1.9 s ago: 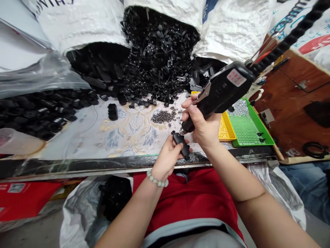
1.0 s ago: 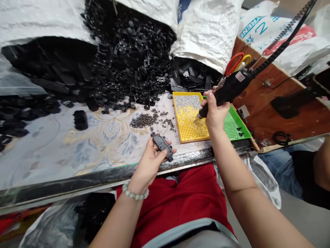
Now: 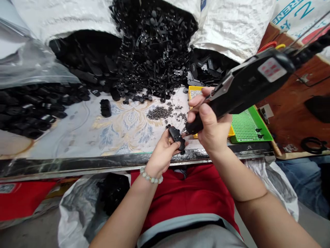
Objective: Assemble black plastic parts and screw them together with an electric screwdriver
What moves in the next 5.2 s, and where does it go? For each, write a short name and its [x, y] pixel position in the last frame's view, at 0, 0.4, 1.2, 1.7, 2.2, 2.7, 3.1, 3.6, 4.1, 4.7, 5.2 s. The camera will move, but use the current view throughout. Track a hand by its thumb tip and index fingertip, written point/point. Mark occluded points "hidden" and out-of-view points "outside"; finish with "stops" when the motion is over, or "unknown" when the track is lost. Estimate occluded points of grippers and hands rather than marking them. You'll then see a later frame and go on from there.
black electric screwdriver: [240, 90] [214, 96] [265, 88] [253, 86] [287, 81] [230, 98] [225, 114] [245, 89] [296, 91] stops
black plastic clamp assembly: [176, 138] [175, 137] [173, 135] [174, 136] [174, 135] [172, 136] [173, 136] [102, 118] [114, 124] [127, 142] [123, 144]
black oblong plastic housing: [106, 108] [106, 108] [106, 108] [106, 108] [106, 108] [106, 108] [106, 108] [106, 108] [133, 112] [154, 130] [107, 107]
left hand: [184, 142]/[179, 132] [183, 142]/[179, 130] [181, 141]/[174, 128] [182, 141]/[174, 127] [182, 141]/[175, 131] [181, 143]/[174, 129] [182, 142]/[175, 127] [124, 120]/[109, 113] [127, 120]/[121, 116] [131, 139]/[131, 134] [128, 142]/[125, 137]
right hand: [203, 104]/[206, 92] [180, 115]/[179, 113] [238, 90]/[240, 87] [229, 91]/[228, 93] [244, 90]/[246, 82] [198, 113]/[201, 101] [184, 130]/[186, 124] [226, 97]/[241, 74] [198, 124]/[203, 107] [156, 135]/[158, 129] [193, 76]/[189, 77]

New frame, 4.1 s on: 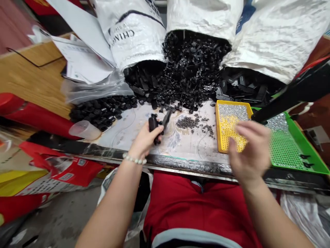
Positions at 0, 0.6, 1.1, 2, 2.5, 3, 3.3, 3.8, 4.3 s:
black plastic clamp assembly: [154, 128] [161, 145] [158, 145] [72, 166] [81, 148] [86, 150] [105, 144] [138, 135] [174, 132]
black oblong plastic housing: [166, 120] [180, 137] [150, 114] stops
small black square socket: hidden hidden hidden hidden hidden hidden [135, 128] [148, 129] [181, 134]
left hand: [164, 126]/[159, 122] [165, 143]/[165, 138] [163, 144]/[160, 140] [85, 160]/[72, 159] [88, 144]/[80, 143] [96, 145]/[90, 144] [115, 143]/[108, 140] [144, 140]/[135, 126] [180, 143]/[170, 121]
right hand: [230, 139]/[238, 124] [183, 142]/[185, 137] [223, 92]/[219, 92] [95, 119]/[93, 120] [67, 118]/[69, 116] [112, 114]/[109, 109] [137, 130]/[138, 128] [152, 127]/[148, 126] [188, 132]/[184, 134]

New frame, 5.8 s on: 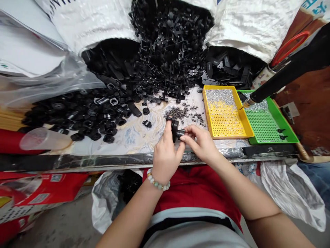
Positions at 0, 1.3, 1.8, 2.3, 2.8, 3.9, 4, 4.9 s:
black electric screwdriver: [294, 68] hidden outside outside outside outside outside [283, 108]
black plastic clamp assembly: [174, 130] [193, 134] [202, 135] [202, 135] [203, 135] [203, 135] [204, 135] [200, 134]
small black square socket: [180, 134] [196, 136] [204, 139] [203, 138] [202, 138] [204, 138] [205, 137] [202, 136]
left hand: [182, 142]/[170, 120] [203, 139]/[196, 129] [212, 142]/[203, 131] [212, 141]/[202, 131] [211, 141]/[202, 132] [215, 141]/[204, 131] [215, 141]/[204, 131] [210, 140]/[204, 132]

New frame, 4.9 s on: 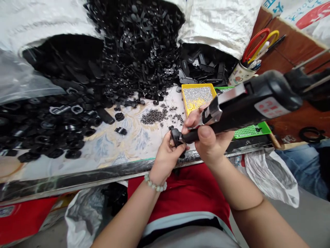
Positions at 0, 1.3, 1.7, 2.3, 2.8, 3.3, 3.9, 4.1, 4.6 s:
black electric screwdriver: [242, 107] [239, 94] stops
black oblong plastic housing: [106, 116] hidden hidden [111, 151] [132, 164] [128, 163] [144, 174] [138, 157] [122, 156]
black plastic clamp arm frame: hidden hidden hidden [146, 121] [160, 131] [146, 147] [161, 153] [155, 152] [139, 146]
left hand: [187, 142]/[181, 134] [113, 114]/[100, 110] [105, 123]/[102, 114] [113, 148]/[113, 139] [136, 152]/[143, 149] [148, 168]/[133, 130] [151, 168]/[155, 152] [149, 156]/[151, 150] [139, 150]/[133, 157]

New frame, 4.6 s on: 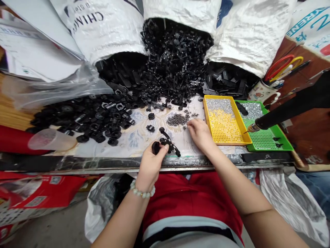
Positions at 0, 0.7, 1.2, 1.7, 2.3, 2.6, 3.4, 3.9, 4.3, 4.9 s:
black oblong plastic housing: [156, 147] [157, 144] [163, 145] [168, 147] [165, 147] [162, 143] [162, 143] [158, 144] [160, 143] [163, 141]
black plastic clamp arm frame: [169, 142] [169, 140] [172, 140] [175, 142] [174, 142] [171, 137] [170, 138] [167, 137] [173, 138] [176, 140]
left hand: [169, 145]/[164, 150] [169, 141]/[160, 147] [173, 143]/[168, 145] [175, 145]/[172, 146] [172, 144]/[168, 142] [170, 141]/[166, 132] [171, 142]/[166, 134] [169, 141]/[165, 134] [170, 142]/[166, 138] [175, 140]/[171, 137]
right hand: [189, 127]/[185, 127] [188, 132]/[185, 132] [180, 135]/[178, 135] [181, 135]/[178, 138] [184, 135]/[183, 135] [186, 132]/[185, 133] [179, 144]/[177, 146] [178, 147]/[174, 147] [172, 142]/[175, 141] [174, 141]/[174, 138]

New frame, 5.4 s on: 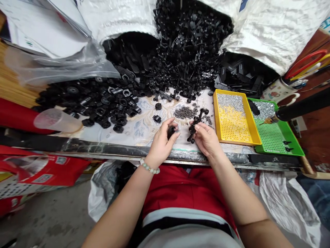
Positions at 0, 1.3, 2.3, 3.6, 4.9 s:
black oblong plastic housing: [171, 131] [175, 128] [178, 130] [180, 133] [176, 132]
black plastic clamp arm frame: [196, 125] [184, 133] [184, 132] [185, 133] [179, 133]
left hand: [177, 133]/[177, 122] [180, 132]/[175, 117] [182, 133]/[178, 122] [183, 136]/[180, 123] [182, 130]/[179, 126]
right hand: [194, 126]/[192, 124] [181, 136]/[181, 134] [181, 136]/[182, 136] [182, 133]/[185, 133] [195, 98]/[193, 99]

